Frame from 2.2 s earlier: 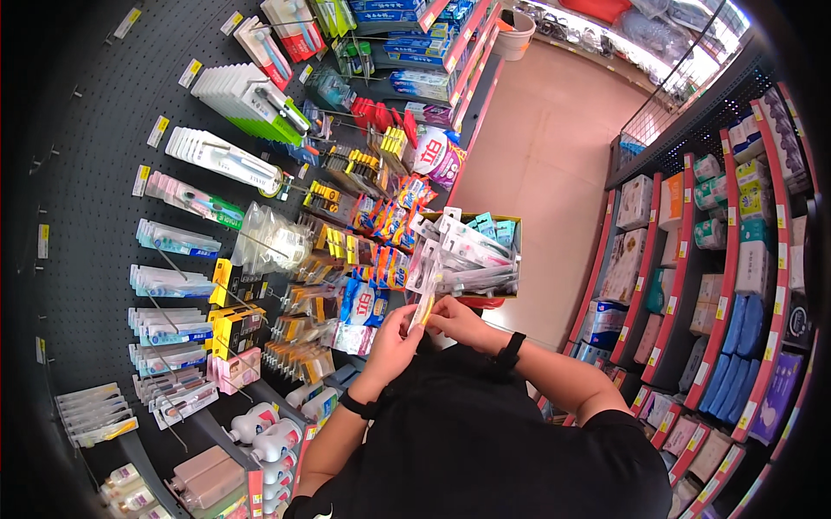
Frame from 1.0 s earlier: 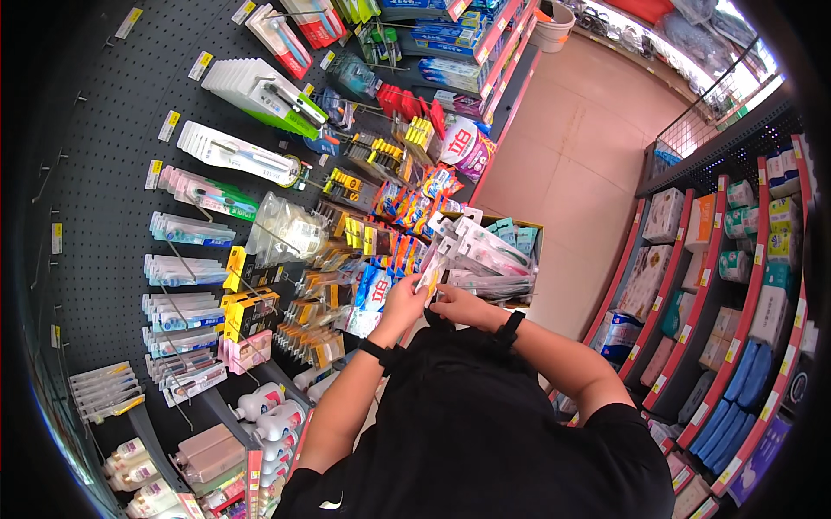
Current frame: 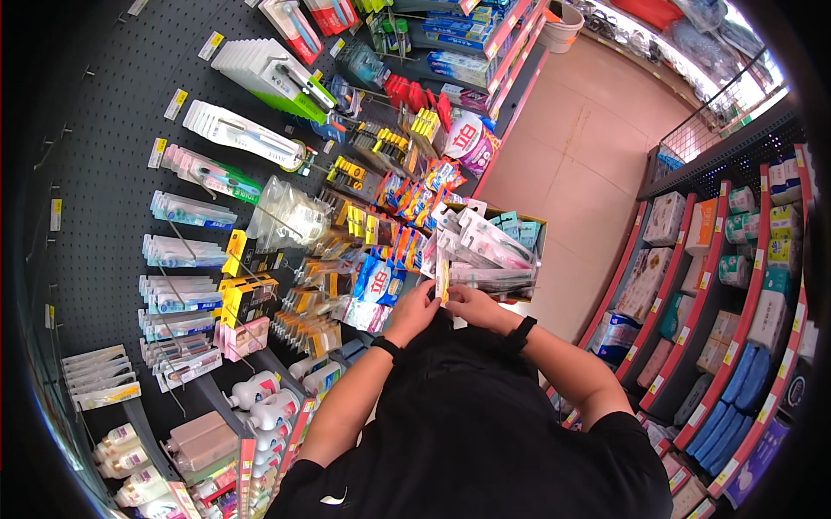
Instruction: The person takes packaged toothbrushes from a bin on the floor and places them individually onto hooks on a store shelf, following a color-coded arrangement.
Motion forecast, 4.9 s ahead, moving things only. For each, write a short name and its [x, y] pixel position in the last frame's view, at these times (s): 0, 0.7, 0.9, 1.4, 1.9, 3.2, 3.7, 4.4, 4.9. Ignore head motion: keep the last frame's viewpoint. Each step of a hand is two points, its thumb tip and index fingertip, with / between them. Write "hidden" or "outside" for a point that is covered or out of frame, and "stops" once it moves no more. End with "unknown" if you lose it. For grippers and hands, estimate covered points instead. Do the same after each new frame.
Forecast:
packaged yellow toothbrush: [108, 396] [108, 396] [108, 396] [108, 396] [108, 396] [115, 422] [121, 442] [296, 348] [425, 312]
left hand: [440, 297]/[433, 280] [415, 313]/[413, 303] [390, 320]/[394, 311] [223, 379]/[223, 362] [147, 395]/[131, 397] [156, 414]/[148, 415] [178, 445]/[165, 438] [330, 398]/[324, 386] [408, 346]/[406, 335]
right hand: [448, 303]/[447, 291] [444, 316]/[444, 310] [434, 315]/[431, 307] [289, 327]/[280, 321] [147, 387]/[132, 373] [150, 419]/[142, 411] [168, 443]/[157, 434] [330, 390]/[328, 381] [419, 341]/[416, 338]

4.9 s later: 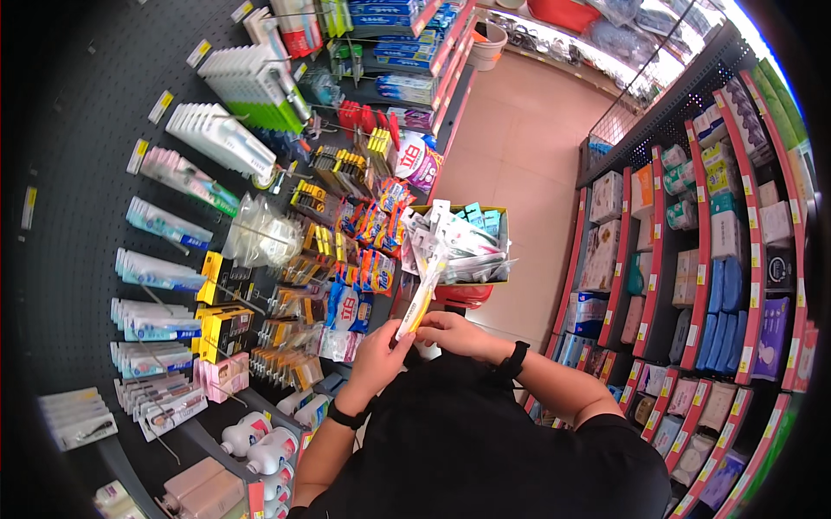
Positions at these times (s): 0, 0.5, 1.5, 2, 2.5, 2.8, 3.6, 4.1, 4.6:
packaged yellow toothbrush: [422, 296] [461, 265] [421, 269] hidden hidden hidden hidden hidden hidden
packaged black toothbrush: [83, 432] [83, 432] [83, 432] [83, 432] [83, 432] [83, 432] [83, 442] hidden [172, 518]
left hand: [412, 333]/[406, 325] [439, 279]/[438, 275] [423, 298]/[422, 289] [311, 329]/[312, 315] [147, 431]/[130, 422] [124, 445]/[109, 442] [126, 442]/[112, 433] [166, 507]/[148, 484] [210, 466]/[193, 454]
right hand: [419, 331]/[413, 331] [454, 274]/[442, 278] [447, 284]/[438, 287] [379, 286]/[371, 289] [183, 367]/[177, 370] [127, 421]/[113, 415] [109, 435]/[109, 434] [148, 496]/[142, 495] [194, 472]/[183, 464]

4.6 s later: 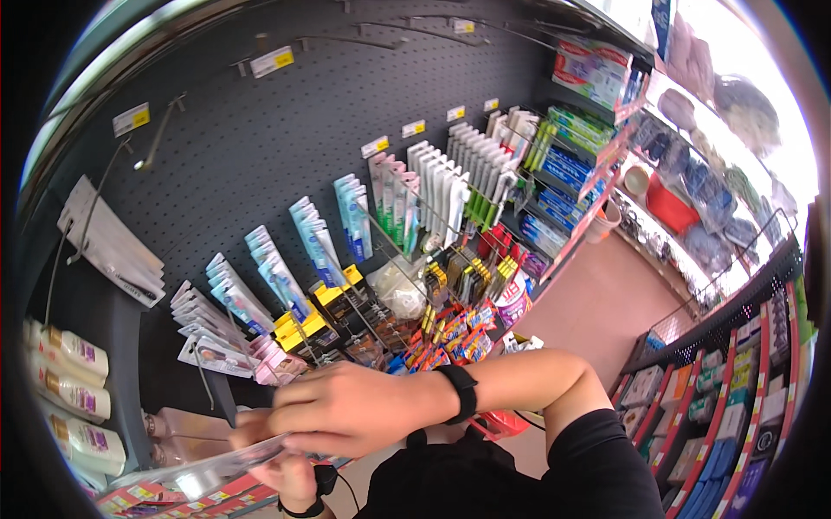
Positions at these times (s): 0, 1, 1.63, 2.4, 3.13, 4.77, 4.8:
packaged black toothbrush: [208, 471] [534, 383] [550, 379] stops
packaged black toothbrush: [106, 253] [106, 253] [106, 253] [106, 253] [106, 253] [115, 271] [114, 271]
left hand: [294, 444]/[261, 421] [514, 398]/[513, 391] [525, 391]/[525, 379] [505, 397]/[503, 392] [389, 375]/[401, 395] [172, 351]/[137, 333] [170, 352]/[134, 335]
right hand: [298, 443]/[286, 429] [520, 399]/[512, 400] [532, 396]/[527, 391] [525, 401]/[516, 399] [488, 374]/[505, 389] [98, 257]/[114, 224] [96, 257]/[111, 225]

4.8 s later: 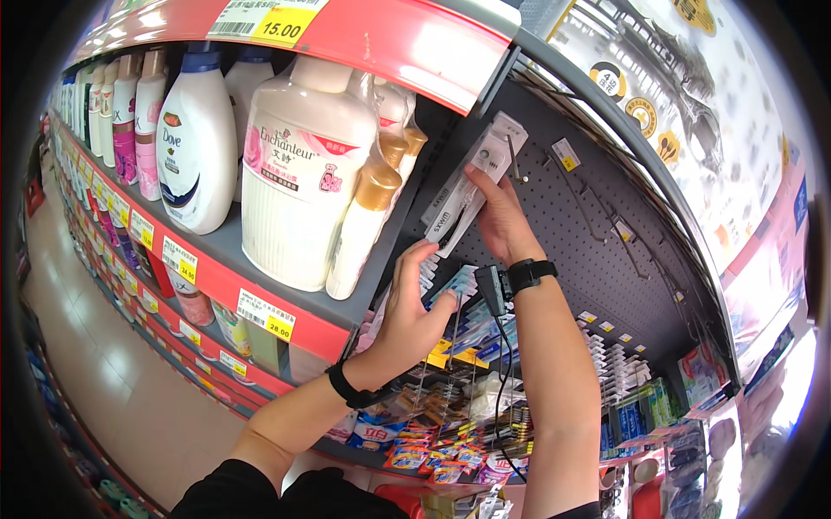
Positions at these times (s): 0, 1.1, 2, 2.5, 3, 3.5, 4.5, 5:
packaged black toothbrush: [465, 192] [473, 234] [496, 284] [459, 431] [455, 493] [453, 509] outside outside
left hand: [443, 289]/[435, 242] [444, 312]/[428, 256] [434, 342]/[414, 302] [433, 451]/[443, 428] [444, 502]/[463, 484] [470, 512]/[477, 507] outside outside
right hand: [468, 167]/[473, 160] [449, 249]/[462, 204] [469, 327]/[483, 315] [460, 441]/[464, 435] [456, 501]/[450, 496] outside/[449, 518] outside outside

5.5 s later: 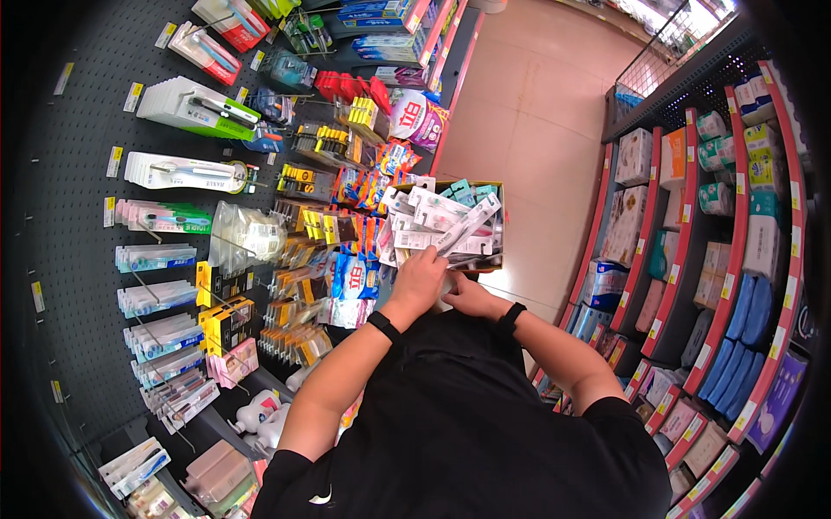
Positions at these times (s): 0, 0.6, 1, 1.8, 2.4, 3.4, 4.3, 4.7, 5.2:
left hand: [442, 269]/[440, 266] [435, 274]/[436, 269] [428, 272]/[437, 266] [416, 266]/[415, 261] [413, 268]/[400, 247] [296, 338]/[298, 328] [181, 458]/[165, 475] [181, 454]/[168, 461] [205, 461]/[193, 463]
right hand: [442, 294]/[446, 268] [431, 290]/[435, 274] [430, 292]/[432, 279] [430, 274]/[435, 272] [434, 278]/[437, 272] [371, 281]/[372, 284] [175, 455]/[148, 448] [168, 448]/[156, 439] [191, 465]/[184, 464]

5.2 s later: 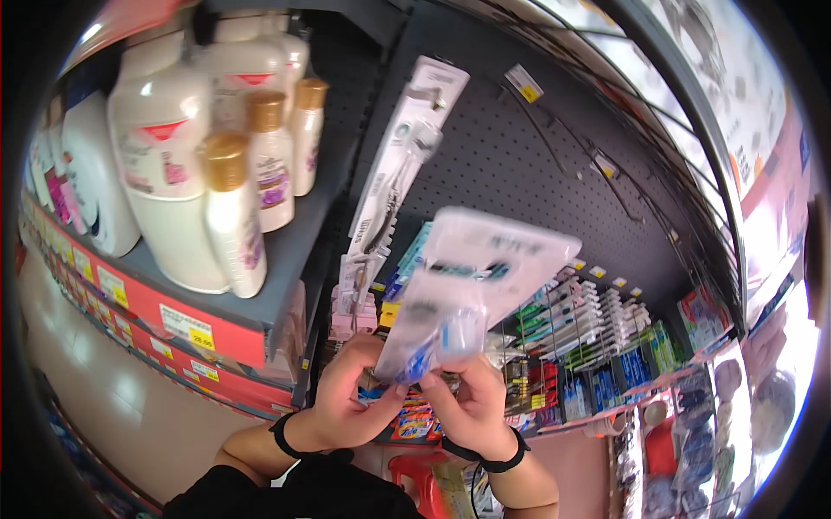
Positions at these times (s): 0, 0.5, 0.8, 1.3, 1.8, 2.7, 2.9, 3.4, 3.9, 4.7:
packaged blue toothbrush: [457, 296] [465, 419] [476, 457] [495, 475] [517, 488] [505, 495] [504, 494] [509, 495] hidden hidden
left hand: [401, 384]/[395, 360] [415, 457]/[420, 442] [428, 474]/[435, 462] [469, 485]/[465, 480] [502, 490]/[499, 484] [484, 481]/[484, 475] [482, 482]/[489, 476] [492, 481]/[495, 477] [468, 461]/[468, 458] [385, 336]/[374, 298]
right hand: [422, 376]/[425, 361] [431, 451]/[432, 443] [437, 472]/[434, 462] [462, 487]/[455, 481] [496, 494]/[502, 488] [498, 513]/[508, 508] [497, 513]/[508, 507] [507, 514]/[521, 509] [510, 489]/[506, 486] [484, 405]/[478, 394]

